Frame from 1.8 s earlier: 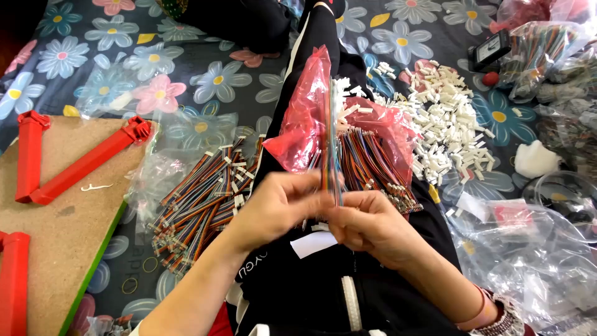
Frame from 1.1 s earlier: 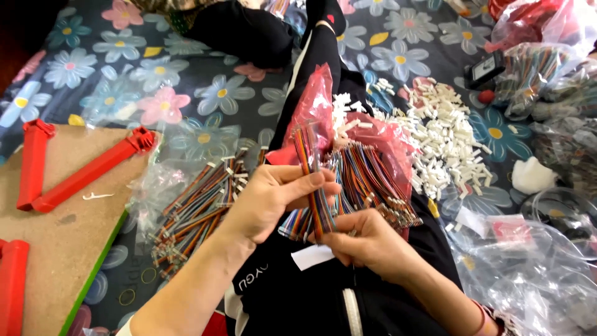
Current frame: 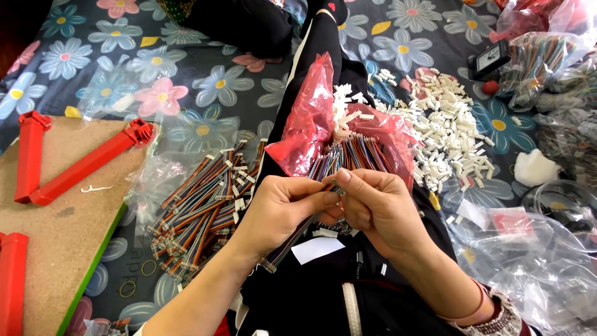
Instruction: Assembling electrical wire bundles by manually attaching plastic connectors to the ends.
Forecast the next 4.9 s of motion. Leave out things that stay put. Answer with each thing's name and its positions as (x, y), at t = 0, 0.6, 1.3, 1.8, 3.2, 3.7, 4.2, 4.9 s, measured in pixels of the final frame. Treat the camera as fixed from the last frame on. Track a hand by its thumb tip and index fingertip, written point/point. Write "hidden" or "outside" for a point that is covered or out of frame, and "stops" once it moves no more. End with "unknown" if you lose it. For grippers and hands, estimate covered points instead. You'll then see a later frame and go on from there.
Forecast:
multicolored wire bundle: (298, 230) (293, 235) (289, 244) (275, 239) (271, 241) (271, 244) (273, 247) (276, 238)
white plastic connector: hidden hidden (327, 205) (331, 216) (328, 221) (327, 226) (326, 223) (325, 214)
handful of white plastic connectors: hidden (364, 207) (361, 235) (374, 237) hidden hidden hidden (358, 219)
left hand: (336, 198)/(339, 200) (330, 206)/(333, 206) (332, 224)/(337, 220) (318, 235)/(317, 237) (317, 237)/(319, 238) (317, 243)/(321, 242) (316, 236)/(316, 242) (308, 220)/(313, 235)
right hand: (343, 171)/(330, 180) (354, 188)/(335, 173) (334, 206)/(318, 202) (339, 221)/(327, 213) (335, 224)/(329, 220) (333, 229)/(330, 226) (328, 225)/(327, 222) (321, 218)/(322, 211)

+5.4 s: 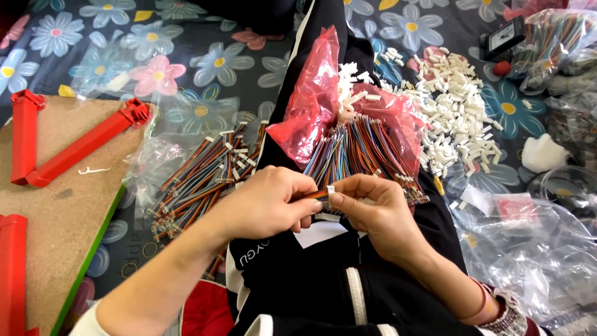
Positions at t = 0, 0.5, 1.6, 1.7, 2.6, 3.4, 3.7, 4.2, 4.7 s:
multicolored wire bundle: (308, 197) (248, 158) hidden hidden hidden hidden hidden hidden hidden
multicolored wire bundle: hidden hidden (341, 150) (342, 151) (302, 164) (303, 219) (306, 221) (303, 228) (307, 220)
white plastic connector: (331, 193) (262, 148) hidden hidden hidden hidden hidden hidden hidden
left hand: (317, 204)/(314, 221) (257, 159)/(259, 155) (333, 178)/(328, 189) (340, 191)/(345, 183) (287, 115)/(301, 112) (346, 190)/(339, 202) (351, 189)/(336, 204) (344, 187)/(343, 198) (347, 190)/(349, 193)
right hand: (331, 195)/(330, 191) (364, 169)/(355, 170) (336, 203)/(329, 215) (330, 205)/(329, 224) (316, 224)/(304, 235) (351, 165)/(338, 170) (354, 166)/(350, 175) (347, 170)/(345, 171) (343, 167)/(326, 168)

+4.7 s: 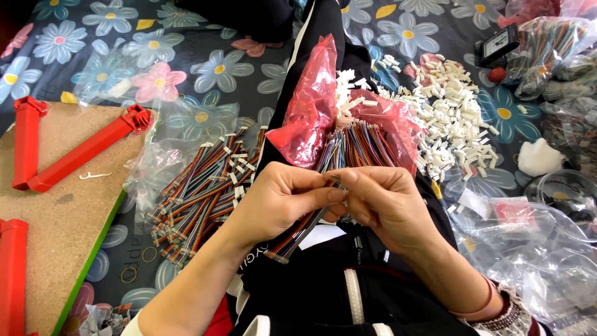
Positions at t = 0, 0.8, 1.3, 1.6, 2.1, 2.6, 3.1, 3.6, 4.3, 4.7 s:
multicolored wire bundle: (305, 224) (299, 224) (283, 225) (278, 220) (278, 219) (278, 220) (276, 219) (312, 202) (319, 199) (310, 191)
white plastic connector: hidden (343, 167) (336, 196) (337, 202) (335, 199) (334, 200) (334, 200) (330, 200) (331, 198) (335, 187)
handful of white plastic connectors: hidden (359, 191) (361, 217) (368, 219) (368, 218) (369, 219) (370, 219) (362, 199) (363, 203) (367, 196)
left hand: (344, 195)/(346, 198) (333, 196)/(342, 198) (333, 211)/(335, 216) (326, 214)/(326, 220) (325, 213)/(325, 221) (324, 213)/(323, 220) (323, 212)/(324, 219) (324, 215)/(321, 219) (316, 206)/(321, 218) (323, 198)/(316, 211)
right hand: (339, 172)/(323, 173) (347, 173)/(337, 164) (341, 200)/(332, 196) (342, 204)/(335, 202) (343, 203)/(335, 198) (342, 204)/(333, 200) (342, 205)/(335, 200) (331, 203)/(331, 200) (329, 204)/(330, 200) (333, 192)/(332, 185)

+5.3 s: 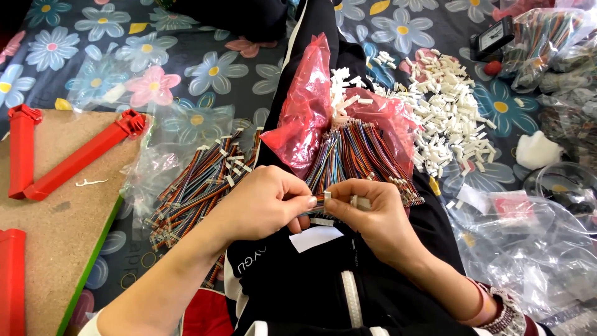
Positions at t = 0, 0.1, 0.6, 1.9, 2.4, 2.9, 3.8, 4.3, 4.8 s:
multicolored wire bundle: hidden hidden hidden (290, 157) (280, 171) (305, 227) (302, 228) stops
handful of white plastic connectors: (360, 202) (358, 201) (373, 190) hidden hidden hidden hidden hidden hidden
left hand: (314, 203)/(315, 221) (313, 204)/(314, 221) (284, 201)/(280, 207) (308, 173)/(321, 169) (264, 130)/(279, 123) (340, 203)/(345, 212) (339, 203)/(341, 211) (337, 201)/(340, 208) (342, 194)/(346, 200)
right hand: (325, 203)/(325, 196) (322, 203)/(323, 197) (360, 155)/(345, 159) (316, 213)/(315, 226) (303, 229)/(304, 247) (342, 175)/(328, 181) (340, 173)/(356, 213) (343, 170)/(361, 211) (342, 169)/(334, 176)

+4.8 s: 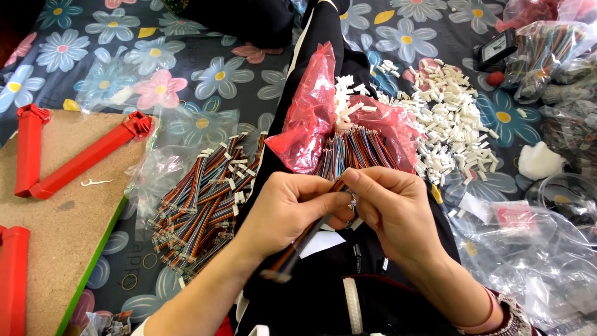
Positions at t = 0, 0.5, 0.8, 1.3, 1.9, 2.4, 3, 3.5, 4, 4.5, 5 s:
multicolored wire bundle: (306, 233) (291, 225) (284, 235) (284, 238) (271, 237) (269, 236) (267, 239) (266, 241) (265, 241) (263, 241) (268, 238)
white plastic connector: hidden hidden (339, 188) (327, 204) (328, 213) (329, 213) (327, 215) (327, 218) (325, 217) (325, 223) (324, 216)
handful of white plastic connectors: hidden (357, 195) (357, 207) (358, 227) (358, 210) (359, 208) (361, 209) (360, 212) stops
left hand: (349, 199)/(352, 205) (327, 190)/(334, 192) (327, 211)/(337, 207) (329, 226)/(331, 227) (317, 234)/(315, 238) stops
right hand: (348, 175)/(341, 182) (362, 186)/(332, 167) (342, 188)/(331, 178) (332, 206)/(324, 201) (335, 222)/(327, 208) (336, 219)/(326, 206) (329, 222)/(325, 208) (327, 223)/(327, 214) (324, 223)/(325, 213) stops

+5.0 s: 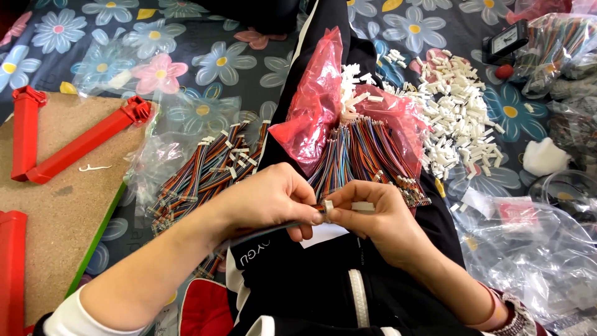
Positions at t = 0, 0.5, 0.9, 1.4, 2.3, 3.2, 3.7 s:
multicolored wire bundle: (271, 229) (317, 208) (315, 212) (312, 200) (309, 210) (295, 213) (311, 202)
white plastic connector: (328, 208) (331, 201) (331, 204) (332, 198) stops
left hand: (319, 226)/(320, 228) (317, 213)/(317, 231) (318, 214)/(315, 230) (321, 204)/(310, 216) (313, 197)/(310, 210) (310, 190)/(309, 203) (318, 205)/(312, 212)
right hand: (326, 215)/(328, 206) (323, 210)/(328, 199) (326, 212)/(329, 205) (325, 202)/(328, 198) (331, 202)/(332, 198) (331, 201)/(330, 197) (334, 198)/(333, 194)

